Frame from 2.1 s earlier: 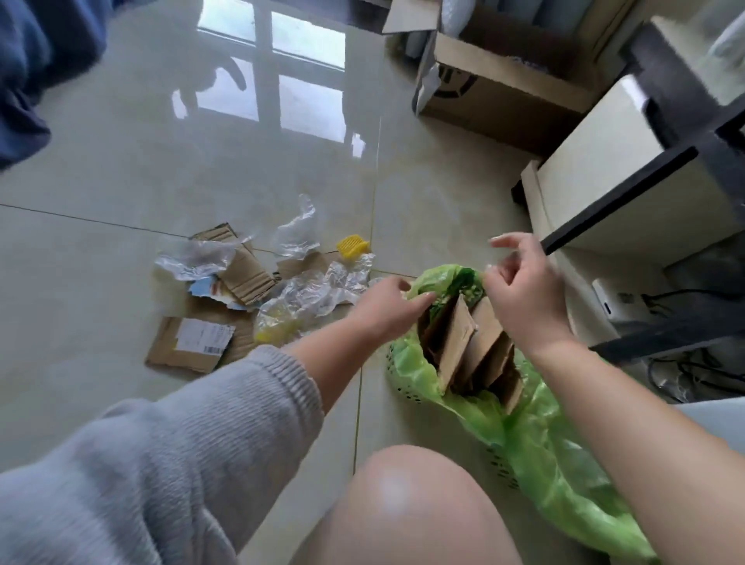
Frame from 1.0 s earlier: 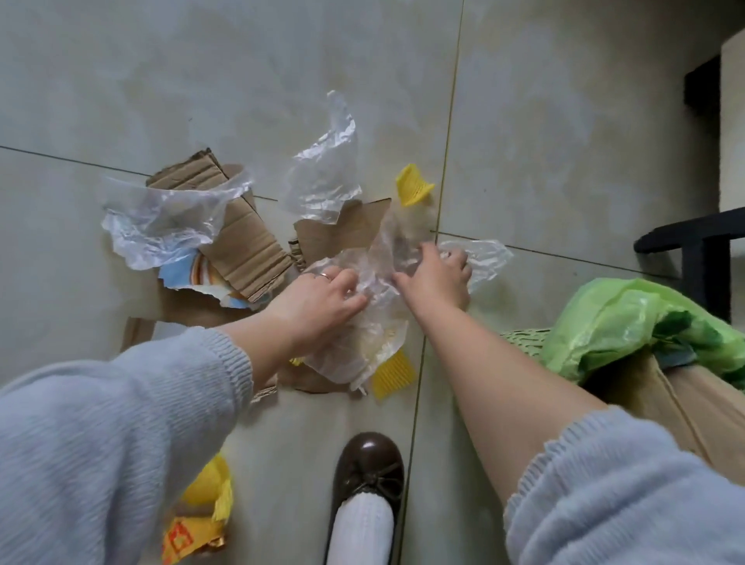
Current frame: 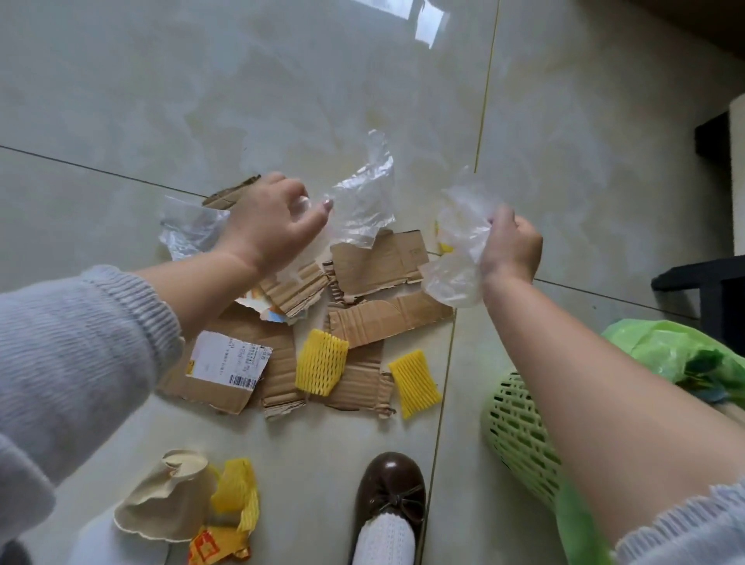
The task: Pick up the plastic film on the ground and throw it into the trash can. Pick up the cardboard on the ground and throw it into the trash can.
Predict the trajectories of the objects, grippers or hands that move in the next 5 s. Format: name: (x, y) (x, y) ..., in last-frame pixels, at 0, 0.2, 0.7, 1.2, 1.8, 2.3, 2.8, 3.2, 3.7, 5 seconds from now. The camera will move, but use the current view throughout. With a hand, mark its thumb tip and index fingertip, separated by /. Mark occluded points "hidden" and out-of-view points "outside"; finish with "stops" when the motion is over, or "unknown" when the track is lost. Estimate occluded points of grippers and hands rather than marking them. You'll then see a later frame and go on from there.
large crumpled clear plastic film: (463, 245) (419, 232) (350, 235) (363, 278) outside outside outside outside outside hidden
wide clear plastic film: (192, 227) (192, 227) (242, 229) (203, 199) outside hidden outside outside hidden hidden
pointed clear plastic film: (364, 198) (364, 198) (350, 198) (345, 224) outside outside outside hidden hidden hidden
long corrugated cardboard piece: (285, 283) (285, 283) (285, 283) (285, 283) (285, 283) (285, 283) (285, 283) (285, 283) (285, 283) (292, 258)
narrow cardboard strip: (390, 317) (390, 317) (390, 317) (390, 317) (390, 317) (390, 317) (390, 317) (390, 317) (390, 317) (367, 327)
left hand: (330, 200)/(304, 217) (240, 170)/(235, 172) (232, 249)/(229, 219) (198, 197)/(196, 206) outside outside outside outside outside (279, 262)/(306, 228)
right hand: (495, 210)/(484, 232) (436, 192)/(457, 199) (364, 221)/(349, 190) (346, 219)/(343, 216) outside outside outside outside outside (393, 339)/(379, 305)

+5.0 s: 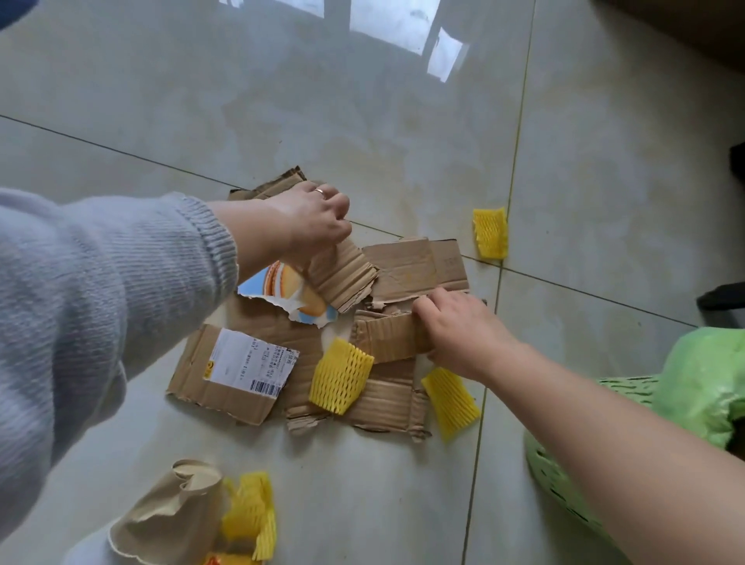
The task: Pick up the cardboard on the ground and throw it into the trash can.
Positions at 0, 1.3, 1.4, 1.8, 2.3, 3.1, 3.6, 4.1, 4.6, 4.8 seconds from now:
long corrugated cardboard piece: (326, 254) (252, 216) (242, 213) (218, 219) (271, 287) (182, 281) hidden hidden outside outside
narrow cardboard strip: (402, 332) (415, 297) (415, 296) (421, 269) (369, 342) (451, 346) hidden outside outside outside
flat torn cardboard piece: (416, 268) (406, 261) (413, 261) (453, 247) (398, 313) (528, 321) hidden outside outside outside
wide ribbed cardboard piece: (387, 402) (387, 402) (387, 402) (387, 402) (397, 379) (393, 347) outside outside outside outside
blue card with burger picture: (285, 291) (285, 291) (285, 291) (285, 291) (317, 307) (283, 285) outside outside outside outside
left hand: (311, 257)/(341, 224) (258, 225)/(252, 174) (252, 216)/(245, 159) (233, 191)/(233, 193) (287, 258)/(269, 250) (201, 213)/(177, 202) unknown
right hand: (429, 347)/(415, 309) (416, 297)/(420, 254) (421, 292)/(427, 261) (430, 252)/(436, 253) (384, 327)/(390, 325) (489, 330)/(499, 328) unknown

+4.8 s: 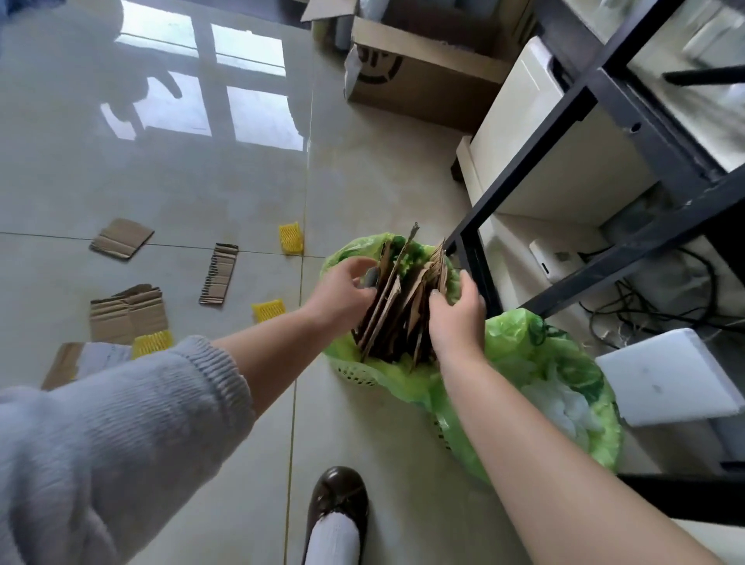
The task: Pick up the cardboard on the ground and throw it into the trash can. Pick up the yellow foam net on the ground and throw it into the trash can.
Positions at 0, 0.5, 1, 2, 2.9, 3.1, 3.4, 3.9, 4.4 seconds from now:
narrow cardboard strip: (435, 291) (384, 299) hidden hidden hidden hidden hidden hidden hidden
yellow foam net: (153, 344) (153, 344) (153, 344) (269, 324) (281, 255) (278, 257) (259, 294) (190, 391) (161, 442)
yellow foam net: (269, 310) (269, 310) (269, 310) (267, 312) (287, 248) (283, 255) (263, 294) (194, 388) (166, 435)
yellow foam net: (291, 238) (291, 238) (291, 238) (291, 238) (289, 235) (286, 249) (264, 292) (197, 384) (168, 431)
folded yellow foam net: (112, 441) (112, 441) (112, 441) (116, 458) (170, 289) (153, 313) (132, 346) (33, 420) outside
left hand: (371, 289)/(376, 260) (72, 291)/(85, 274) (86, 366)/(93, 332) (84, 457)/(95, 453) (158, 287)/(175, 290) (141, 313)/(158, 316) (122, 346)/(134, 348) (24, 435)/(39, 410) (19, 520)/outside
right hand: (437, 292)/(457, 270) (212, 304)/(196, 287) (150, 353)/(163, 321) (267, 327)/(266, 322) (280, 252)/(291, 246) (270, 262)/(292, 249) (258, 308)/(268, 302) (191, 405)/(179, 372) (164, 453)/(154, 441)

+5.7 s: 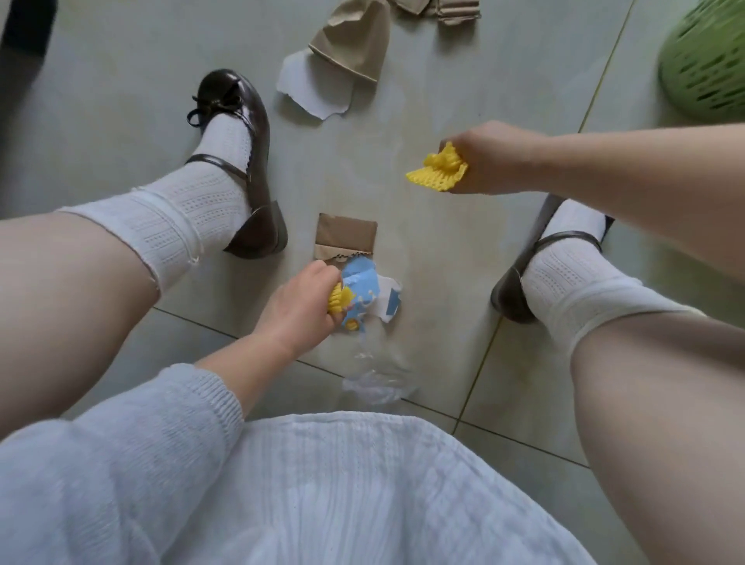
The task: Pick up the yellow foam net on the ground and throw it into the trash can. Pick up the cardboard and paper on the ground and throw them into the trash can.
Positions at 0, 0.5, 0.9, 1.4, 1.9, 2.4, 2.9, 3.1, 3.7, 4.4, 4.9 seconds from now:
yellow foam net: (439, 170) (462, 186) (499, 178) outside outside outside outside outside hidden hidden hidden
yellow foam net: (445, 163) (471, 181) (510, 174) outside outside outside outside outside hidden hidden hidden
yellow foam net: (448, 160) (479, 189) (523, 184) outside outside outside outside outside hidden hidden hidden
folded yellow foam net: (339, 298) (377, 393) (397, 350) (717, 39) outside outside outside outside outside hidden hidden
small clear plastic scrap: (378, 379) (400, 386) (407, 332) outside hidden outside outside outside hidden hidden hidden
small brown cardboard rectangle: (346, 237) (346, 237) (346, 237) (346, 237) (346, 237) (346, 237) (346, 237) (346, 237) (346, 237) (361, 237) (359, 228)
light blue paper scrap: (360, 289) (360, 289) (360, 289) (360, 289) (360, 289) (360, 289) (360, 289) (360, 289) (360, 289) (348, 300) (339, 308)
left hand: (348, 305)/(331, 295) (365, 405)/(397, 360) (402, 356)/(399, 342) (688, 66)/(723, 53) outside outside outside outside outside (340, 248)/(355, 218) (349, 239)/(343, 209)
right hand: (436, 186)/(454, 173) (449, 213)/(490, 206) (480, 206)/(513, 218) outside outside outside outside outside outside (371, 313)/(369, 318) (361, 299)/(362, 303)

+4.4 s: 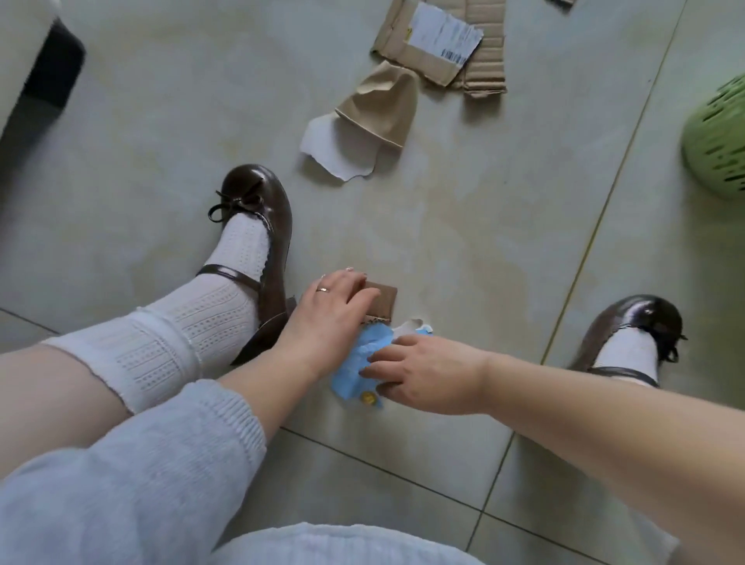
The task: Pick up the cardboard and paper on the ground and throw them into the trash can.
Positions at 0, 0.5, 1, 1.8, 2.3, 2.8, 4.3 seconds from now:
small brown cardboard rectangle: (378, 301) (376, 289) (365, 247) (342, 137) (340, 158) (335, 150) (327, 135)
light blue paper scrap: (361, 367) (350, 375) (419, 342) (456, 310) (433, 383) (450, 284) (410, 190)
white and blue carton scrap: (412, 330) (412, 330) (412, 330) (412, 330) (431, 391) (440, 299) (407, 204)
torn white paper: (339, 147) (339, 147) (339, 147) (339, 147) (339, 147) (339, 147) (357, 144)
left hand: (357, 315)/(374, 282) (366, 303)/(360, 271) (362, 255)/(360, 250) (340, 140)/(333, 135) (339, 160)/(334, 162) (335, 154)/(326, 148) (329, 131)/(314, 105)
right hand: (389, 388)/(385, 390) (377, 371)/(377, 373) (414, 339)/(419, 327) (447, 291)/(443, 291) (435, 369)/(441, 371) (451, 279)/(432, 248) (410, 178)/(417, 180)

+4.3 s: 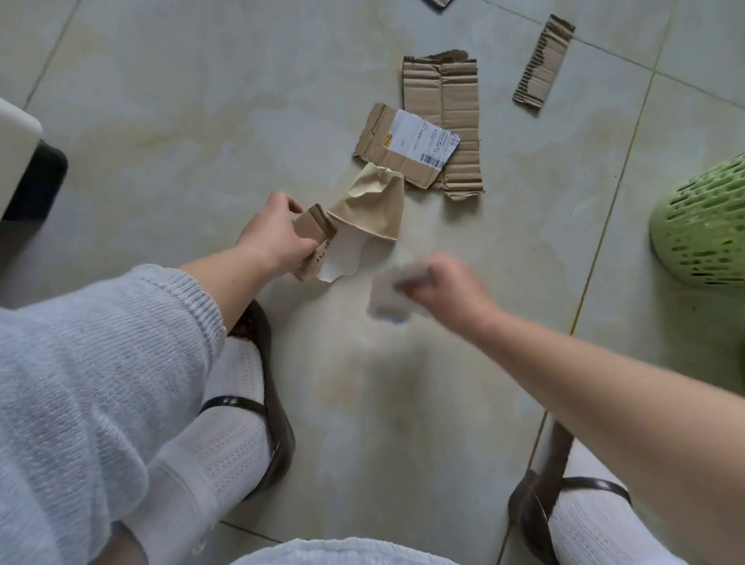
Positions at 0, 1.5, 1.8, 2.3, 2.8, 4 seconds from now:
small brown cardboard rectangle: (313, 237) (386, 153) (391, 138) (564, 44) hidden outside
light blue paper scrap: (396, 289) (449, 159) (460, 163) outside hidden outside
white and blue carton scrap: (393, 305) (433, 91) (447, 87) outside hidden outside
crushed brown paper cup: (371, 203) (430, 183) (446, 131) outside outside outside
torn white paper: (342, 253) (381, 173) (390, 164) (612, 106) hidden outside
cardboard piece with shipping label: (407, 146) (401, 136) (417, 124) outside hidden outside
large creased cardboard piece: (448, 117) (429, 120) (452, 111) outside hidden outside
left hand: (315, 239)/(299, 212) (388, 147)/(391, 136) (393, 138)/(389, 127) (562, 49)/(561, 26) unknown
right hand: (396, 288)/(403, 285) (435, 133)/(459, 130) (443, 143)/(472, 105) outside unknown

